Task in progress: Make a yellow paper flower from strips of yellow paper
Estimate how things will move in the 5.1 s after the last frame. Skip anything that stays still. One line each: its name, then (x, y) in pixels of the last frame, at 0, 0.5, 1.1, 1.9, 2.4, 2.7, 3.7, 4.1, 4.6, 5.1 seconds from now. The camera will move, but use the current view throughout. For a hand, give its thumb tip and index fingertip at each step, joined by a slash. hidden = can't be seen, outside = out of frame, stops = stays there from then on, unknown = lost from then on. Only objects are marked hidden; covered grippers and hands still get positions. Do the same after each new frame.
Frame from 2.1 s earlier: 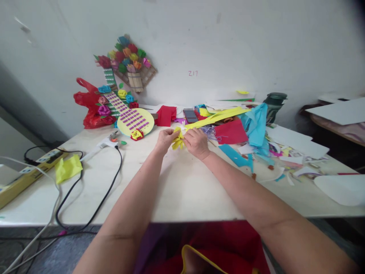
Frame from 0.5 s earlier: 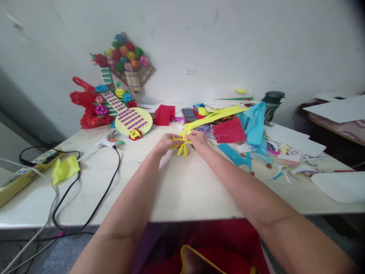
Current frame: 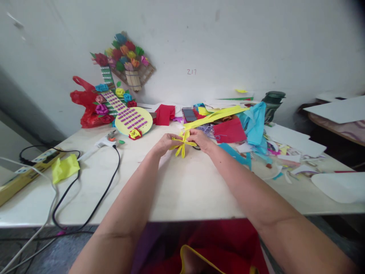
right hand: (188, 140)/(185, 137) (188, 144)/(183, 142) (186, 143)/(186, 143) (185, 140)/(190, 142) (186, 144)/(189, 146) (186, 144)/(190, 146) (186, 142)/(192, 142) (188, 139)/(189, 140) stops

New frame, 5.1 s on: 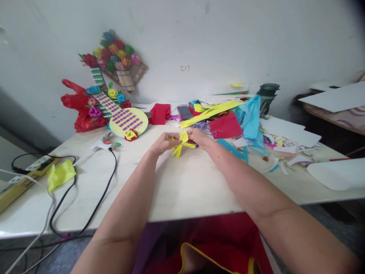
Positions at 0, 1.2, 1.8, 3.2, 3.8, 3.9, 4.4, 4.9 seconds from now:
left hand: (183, 142)/(182, 142) (181, 141)/(178, 141) (180, 140)/(176, 141) (178, 134)/(174, 136) (182, 137)/(177, 136) (183, 137)/(177, 136) (182, 136)/(177, 132) (183, 138)/(179, 130)
right hand: (182, 139)/(183, 140) (179, 136)/(182, 136) (178, 137)/(180, 138) (183, 129)/(184, 134) (183, 132)/(184, 135) (183, 133)/(184, 136) (184, 130)/(185, 133) (186, 128)/(187, 127)

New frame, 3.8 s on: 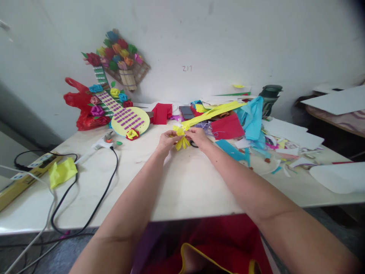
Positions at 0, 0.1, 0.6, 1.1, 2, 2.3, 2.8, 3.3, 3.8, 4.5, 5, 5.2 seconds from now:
left hand: (184, 136)/(178, 136) (185, 137)/(178, 136) (184, 136)/(179, 132) (184, 138)/(180, 130) (185, 139)/(182, 134) (185, 137)/(181, 133) (184, 135)/(181, 131) (185, 137)/(182, 130) (182, 138)/(181, 130) (184, 137)/(181, 129) (174, 126)/(176, 127) (179, 132)/(178, 135)
right hand: (185, 132)/(186, 135) (185, 133)/(186, 136) (186, 130)/(186, 133) (188, 128)/(188, 127) (188, 132)/(189, 135) (188, 132)/(190, 135) (189, 133)/(191, 136) (186, 134)/(187, 136) (186, 134)/(187, 138) (186, 133)/(184, 133) (184, 134)/(183, 135) (182, 136)/(180, 137)

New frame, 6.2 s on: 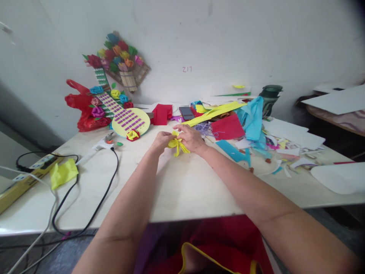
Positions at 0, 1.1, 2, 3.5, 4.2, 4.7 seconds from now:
left hand: (177, 137)/(175, 140) (178, 138)/(174, 140) (182, 141)/(179, 137) (180, 144)/(181, 142) stops

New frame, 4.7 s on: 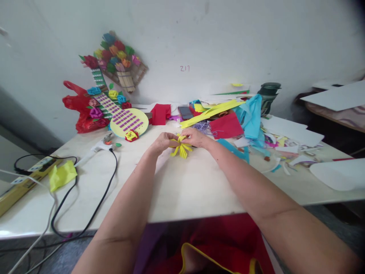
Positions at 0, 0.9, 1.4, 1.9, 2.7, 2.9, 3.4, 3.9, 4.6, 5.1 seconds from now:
yellow paper flower: (181, 146) (182, 142) (183, 142) (184, 144) (184, 142) (182, 140) (180, 136) (180, 141) (180, 145) (180, 146)
left hand: (180, 145)/(181, 142) (178, 143)/(179, 139) (181, 144)/(181, 139) (182, 144)/(181, 141) (180, 144)/(180, 141) (181, 142)/(179, 139) (178, 136)/(175, 132) (172, 127)/(174, 129) (178, 138)/(177, 132) (178, 138)/(177, 132)
right hand: (182, 141)/(182, 143) (186, 131)/(182, 129) (183, 137)/(186, 140) (181, 138)/(187, 140) (181, 135)/(188, 138) (181, 132)/(185, 136) (183, 130)/(183, 130) (183, 134)/(182, 133) (182, 137)/(180, 136) (182, 137)/(180, 137)

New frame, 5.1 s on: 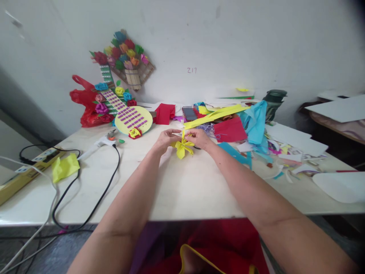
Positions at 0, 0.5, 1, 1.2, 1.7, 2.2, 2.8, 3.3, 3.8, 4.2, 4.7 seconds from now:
left hand: (182, 138)/(181, 133) (181, 140)/(180, 132) (181, 140)/(180, 133) (179, 139)/(179, 132) (180, 138)/(177, 131) (181, 139)/(179, 131) (178, 138)/(176, 132) (178, 140)/(177, 133) (178, 140)/(177, 133) (177, 138)/(179, 136) (185, 146)/(182, 139)

